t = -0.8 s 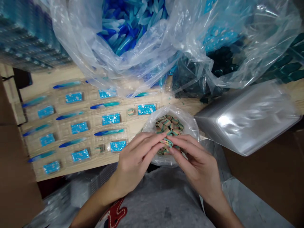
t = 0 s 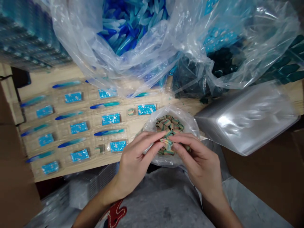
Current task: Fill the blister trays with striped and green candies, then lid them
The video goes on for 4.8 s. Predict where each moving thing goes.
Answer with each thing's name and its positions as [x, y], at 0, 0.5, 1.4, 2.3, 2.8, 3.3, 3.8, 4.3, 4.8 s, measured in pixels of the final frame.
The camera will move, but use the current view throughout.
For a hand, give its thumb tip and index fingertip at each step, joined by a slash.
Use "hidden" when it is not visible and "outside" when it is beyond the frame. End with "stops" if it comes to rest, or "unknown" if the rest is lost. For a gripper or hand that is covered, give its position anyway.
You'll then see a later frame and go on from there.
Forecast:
stack of striped candies: [168, 144] [169, 142] [167, 146] [149, 145] [95, 121] [97, 121] stops
handful of loose striped candies: hidden [184, 148] [180, 144] [167, 150] [173, 142] [179, 135] [198, 137] [190, 143] [191, 148]
left hand: [162, 141]/[172, 134] [159, 143]/[173, 130] [163, 144]/[165, 142] [149, 145]/[154, 140] [90, 119]/[92, 120] [90, 122]/[90, 118] [169, 141]/[176, 132] [174, 142]/[177, 136] [171, 140]/[173, 141]
right hand: [174, 144]/[167, 139] [170, 147]/[167, 140] [173, 143]/[178, 126] [159, 151]/[160, 133] unknown

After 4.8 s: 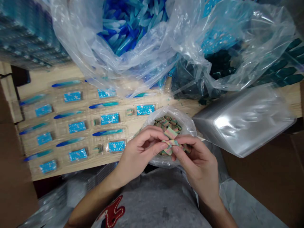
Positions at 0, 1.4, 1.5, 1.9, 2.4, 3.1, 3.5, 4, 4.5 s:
stack of striped candies: [171, 142] [170, 148] [171, 147] [167, 146] [162, 148] [166, 147] [166, 142] [162, 143] [161, 145]
handful of loose striped candies: [187, 149] hidden hidden hidden [179, 150] [181, 150] [182, 149] [179, 150] [179, 151]
left hand: [167, 141]/[169, 142] [166, 149]/[167, 146] [165, 151]/[167, 149] [163, 148]/[166, 142] [159, 147]/[158, 147] [160, 146]/[161, 143] [158, 144]/[161, 143] [160, 145]/[160, 143] [158, 144]/[158, 146]
right hand: [172, 146]/[174, 144] [176, 144]/[171, 141] [177, 143]/[173, 141] [175, 148]/[166, 141] [164, 152]/[163, 145] [167, 150]/[167, 141] [168, 148]/[168, 142] [164, 151]/[164, 144] [167, 150]/[167, 148]

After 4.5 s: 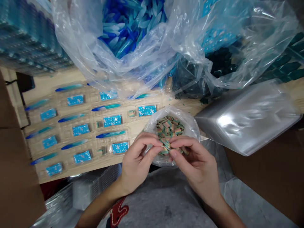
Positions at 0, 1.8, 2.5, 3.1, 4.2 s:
stack of striped candies: [166, 146] hidden [93, 96] stops
handful of loose striped candies: [183, 151] hidden [196, 142] [179, 141] hidden
left hand: [162, 145]/[162, 147] [88, 96]/[87, 93] [170, 122]/[169, 122] [170, 150]/[165, 147] [165, 144]/[162, 146]

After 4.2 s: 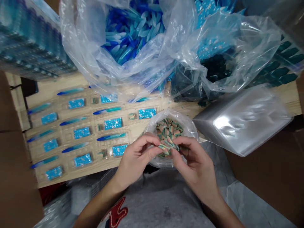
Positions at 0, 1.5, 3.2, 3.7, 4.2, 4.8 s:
stack of striped candies: [166, 147] [159, 159] [38, 112] hidden hidden [61, 106]
handful of loose striped candies: hidden hidden hidden hidden [164, 137] [187, 136]
left hand: [164, 146]/[161, 147] [159, 158]/[157, 156] [46, 111]/[43, 114] [56, 102]/[53, 104] [54, 102]/[54, 103] [173, 133]/[177, 131]
right hand: [171, 150]/[169, 143] [172, 150]/[172, 149] unknown

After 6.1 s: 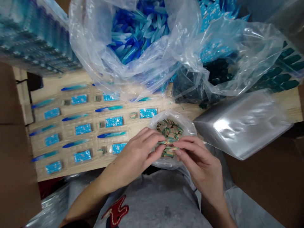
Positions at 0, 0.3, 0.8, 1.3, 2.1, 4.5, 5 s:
stack of striped candies: [167, 144] [172, 150] [173, 151] [172, 150] [167, 153] hidden [68, 134]
left hand: [164, 144]/[166, 145] [166, 153]/[170, 149] [165, 147]/[174, 146] [171, 156]/[171, 148] [165, 161]/[163, 154] [66, 127]/[66, 127] [160, 137]/[165, 136]
right hand: [175, 149]/[171, 145] [177, 151]/[171, 141] [176, 151]/[172, 144] [174, 151]/[175, 145] [166, 156]/[167, 147] [161, 141]/[162, 128] [179, 140]/[177, 129]

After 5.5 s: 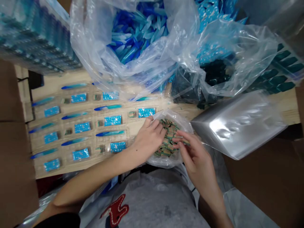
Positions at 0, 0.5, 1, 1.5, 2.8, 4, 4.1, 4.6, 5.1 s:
stack of striped candies: hidden [162, 140] [165, 149] [164, 147] [166, 145] [142, 139] [147, 143] [154, 143] [158, 140]
left hand: [163, 132]/[161, 136] [163, 135]/[164, 134] [155, 134]/[159, 133] [160, 143]/[169, 141] [158, 139]/[161, 133] [138, 138]/[143, 133] [142, 141]/[147, 136] [152, 140]/[150, 140] [150, 147]/[159, 134]
right hand: [180, 143]/[175, 132] [165, 146]/[164, 135] [167, 141]/[165, 142] [167, 144]/[168, 143] [167, 149]/[165, 142] [165, 136]/[160, 135] [164, 139]/[161, 136] [163, 144]/[158, 139] [159, 144]/[156, 135]

